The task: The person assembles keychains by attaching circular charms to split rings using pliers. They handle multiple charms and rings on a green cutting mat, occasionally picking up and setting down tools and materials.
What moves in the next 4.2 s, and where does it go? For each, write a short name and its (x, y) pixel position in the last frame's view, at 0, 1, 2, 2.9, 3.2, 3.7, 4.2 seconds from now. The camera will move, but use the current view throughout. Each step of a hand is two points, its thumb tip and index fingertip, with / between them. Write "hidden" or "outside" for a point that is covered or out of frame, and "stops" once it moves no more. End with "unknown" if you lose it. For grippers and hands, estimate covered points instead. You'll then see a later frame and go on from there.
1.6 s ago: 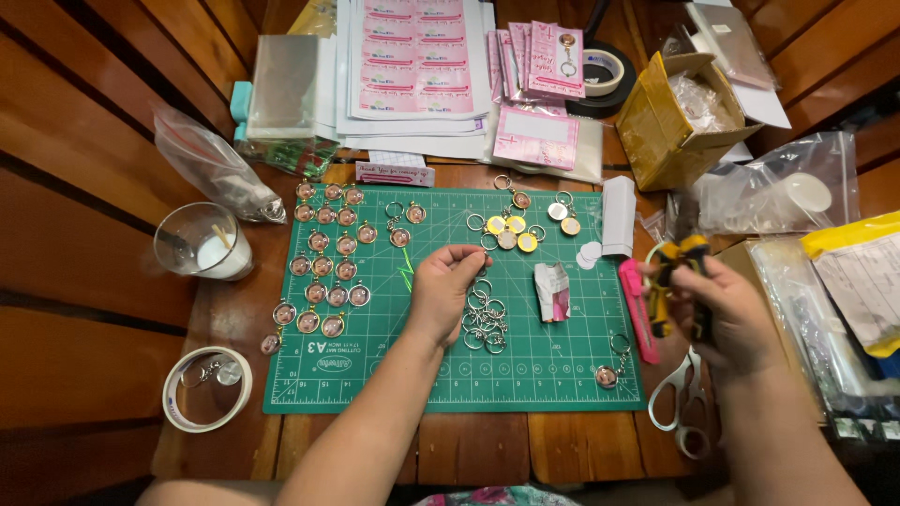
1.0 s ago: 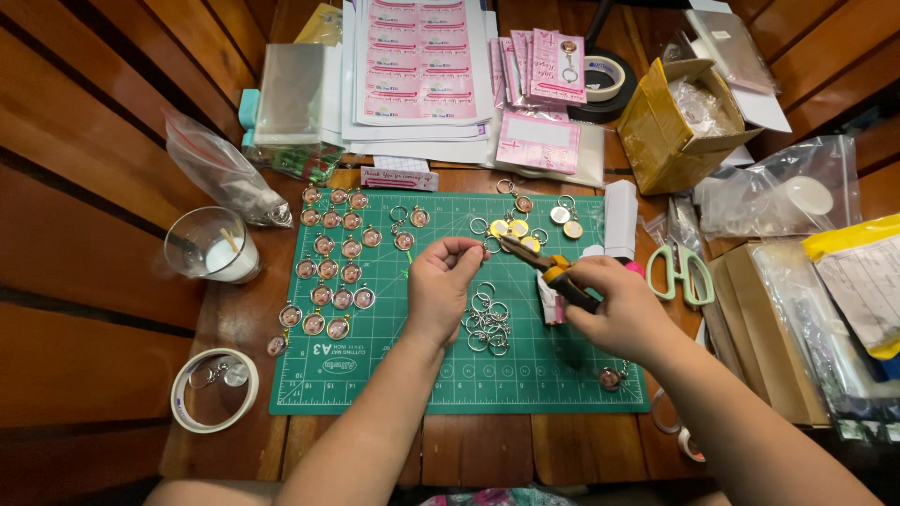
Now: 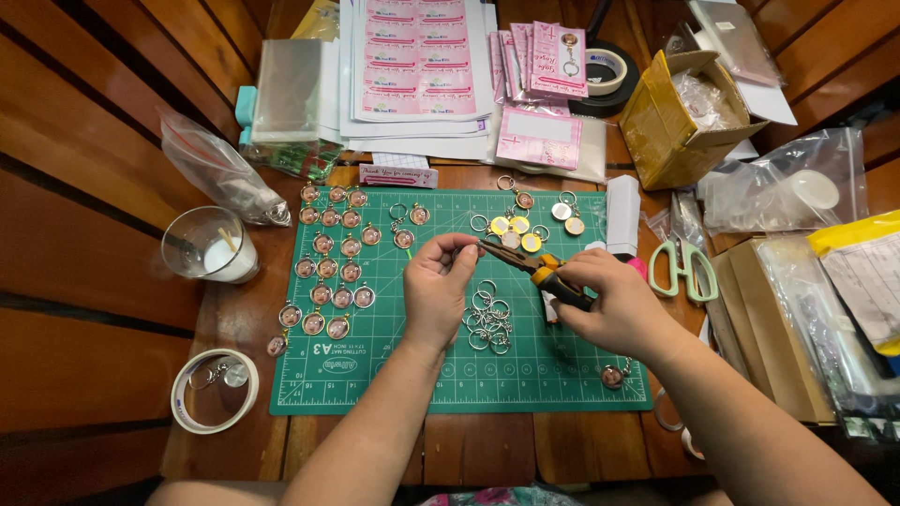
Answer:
yellow and black needle-nose pliers: (543, 271) (550, 266) (565, 266) (554, 258) stops
keychain with round photo charm: (478, 246) (482, 246) (493, 259) (484, 254) stops
left hand: (475, 247)/(475, 238) (479, 249)/(477, 240) (489, 260)/(488, 250) (480, 257)/(476, 248) stops
right hand: (560, 306)/(555, 286) (553, 294)/(573, 284) (603, 267)/(582, 247) (558, 270)/(588, 280) (556, 275)/(589, 281) stops

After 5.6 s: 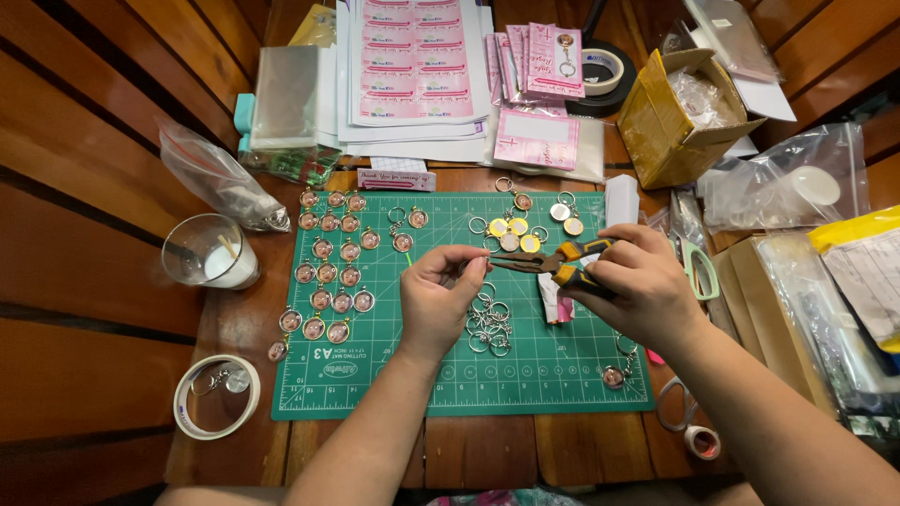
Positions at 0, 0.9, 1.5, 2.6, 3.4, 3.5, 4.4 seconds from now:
keychain with round photo charm: (488, 263) (487, 268) (486, 265) (488, 293) stops
left hand: (486, 263)/(485, 252) (483, 268)/(484, 261) (483, 264)/(485, 257) (491, 280)/(495, 270) stops
right hand: (567, 279)/(588, 277) (570, 276)/(589, 276) (565, 279)/(580, 268) (570, 285)/(597, 275) (572, 286)/(608, 277) stops

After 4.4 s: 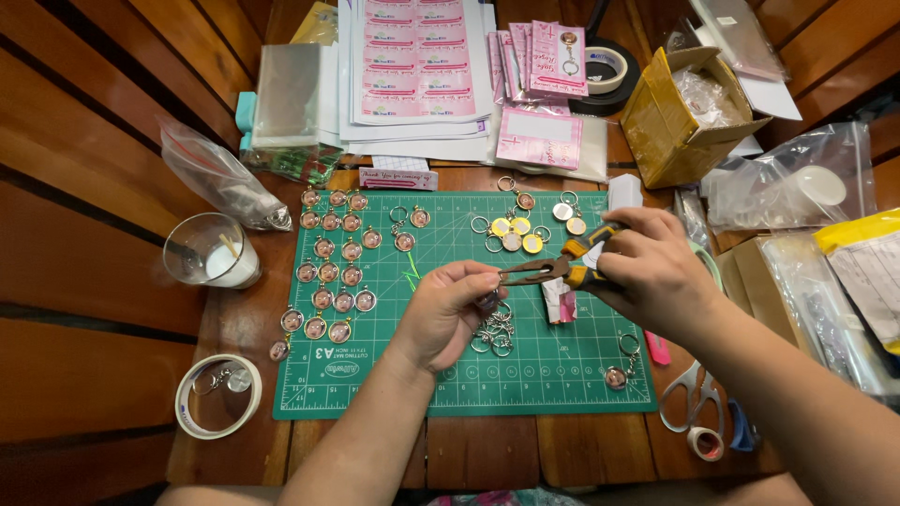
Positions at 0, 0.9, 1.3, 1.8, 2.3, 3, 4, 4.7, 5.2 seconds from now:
yellow and black needle-nose pliers: (571, 264) (555, 230) (587, 184) (589, 194) (586, 198) (587, 202) (590, 218) (582, 207) (524, 244)
keychain with round photo charm: (494, 292) (499, 271) (519, 272) (522, 273) (524, 282) (520, 283) (511, 290) (517, 292) (485, 297)
left hand: (497, 278)/(500, 272) (491, 262)/(495, 250) (517, 289)/(515, 268) (524, 298)/(516, 266) (523, 295)/(516, 268) (513, 291)/(515, 268) (497, 281)/(518, 270) (515, 296)/(514, 284) (473, 271)/(486, 273)
right hand: (585, 273)/(610, 278) (504, 276)/(540, 284) (536, 231)/(572, 245) (531, 244)/(568, 255) (526, 245)/(562, 252) (533, 249)/(562, 259) (530, 261)/(565, 273) (536, 260)/(566, 264) (483, 303)/(501, 288)

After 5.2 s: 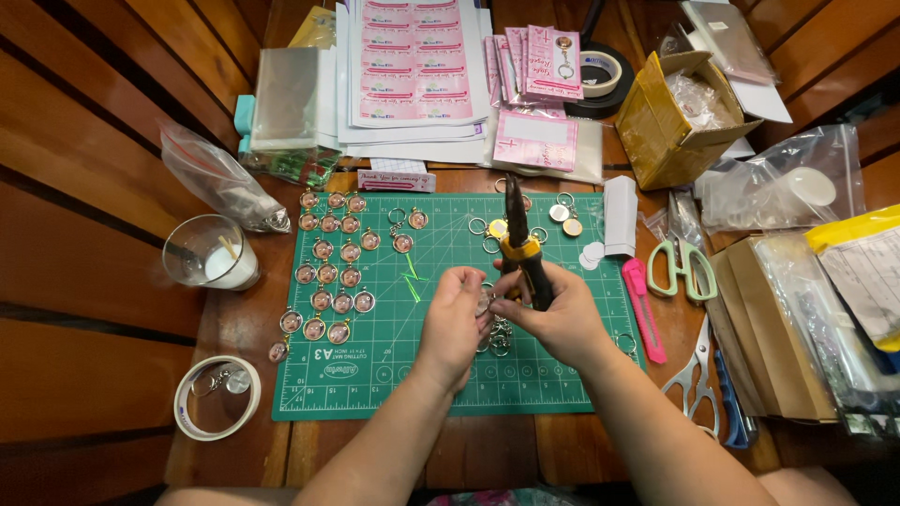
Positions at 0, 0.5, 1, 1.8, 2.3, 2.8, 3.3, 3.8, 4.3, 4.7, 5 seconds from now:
yellow and black needle-nose pliers: (522, 247) (531, 243) (550, 239) (743, 268) (732, 290) (689, 299) (693, 311) (689, 295) (678, 302) stops
keychain with round photo charm: (484, 299) (483, 295) (500, 289) (618, 318) (620, 341) (604, 355) stops
keychain with blank silver charm: (231, 379) (231, 379) (231, 379) (231, 379) (231, 379) (231, 379) (231, 379) (229, 383) (229, 389) (188, 384) (280, 375)
left hand: (472, 274)/(484, 276) (500, 289)/(499, 288) (499, 293)/(491, 276) (631, 327)/(636, 303) (616, 362)/(615, 339) (491, 343)/(494, 333) (173, 373)/(165, 360) (228, 390)/(206, 383) (239, 394)/(229, 388) (165, 369)/(174, 363) (306, 338)/(316, 334)
right hand: (481, 305)/(499, 290) (502, 301)/(519, 296) (512, 288)/(524, 281) (702, 308)/(699, 314) (705, 327)/(704, 334) (665, 326)/(687, 319) (677, 347)/(695, 329) (680, 323)/(699, 315) (660, 331)/(681, 309) (678, 336)/(696, 316) (670, 334)/(686, 319)

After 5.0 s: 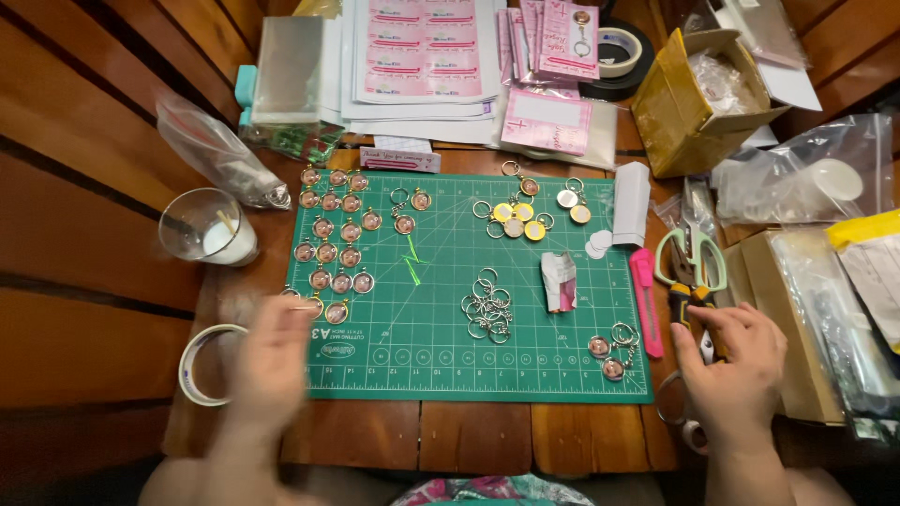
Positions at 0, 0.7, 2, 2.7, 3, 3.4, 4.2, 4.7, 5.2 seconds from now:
keychain with blank silver charm: (282, 351) (508, 338) (513, 315) (442, 302) (439, 303) (440, 288) stops
thin white tape roll: (221, 364) (221, 364) (221, 364) (221, 364) (221, 364) (221, 364) (217, 364) (226, 366) (489, 276)
left hand: (306, 316)/(316, 311) (503, 306)/(521, 313) (517, 328)/(509, 279) (441, 284)/(440, 277) (450, 273)/(448, 253) (388, 273)/(367, 292) (168, 384)/(188, 406) (228, 402)/(225, 388) (499, 309)/(491, 273)
right hand: (678, 327)/(696, 312) (546, 326)/(540, 305) (526, 315)/(513, 303) (455, 312)/(446, 298) (447, 315)/(438, 308) (544, 317)/(547, 360) (562, 334)/(554, 314) (606, 329)/(586, 321) (538, 294)/(539, 261)

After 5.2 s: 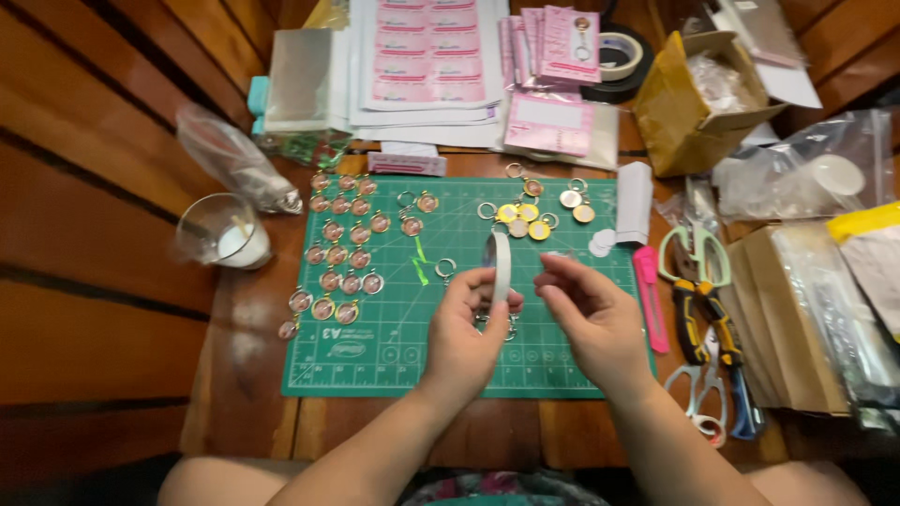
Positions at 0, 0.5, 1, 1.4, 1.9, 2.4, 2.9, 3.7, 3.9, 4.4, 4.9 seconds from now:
thin white tape roll: (495, 275) (506, 259) (526, 266) (532, 271) (528, 251) (519, 249) (520, 248) (518, 241) stops
left hand: (505, 306)/(497, 272) (533, 296)/(534, 268) (529, 306)/(527, 254) (539, 298)/(531, 259) (535, 298)/(540, 282) (536, 296)/(545, 282) (526, 296)/(549, 281) (522, 290)/(550, 272) stops
right hand: (543, 291)/(543, 259) (539, 278)/(546, 256) (547, 288)/(555, 259) (554, 284)/(559, 254) (543, 289)/(565, 243) (550, 284)/(564, 261) (554, 287)/(566, 267) (551, 282)/(568, 265) (549, 280)/(566, 260) (548, 276)/(563, 258) (551, 278)/(569, 262)

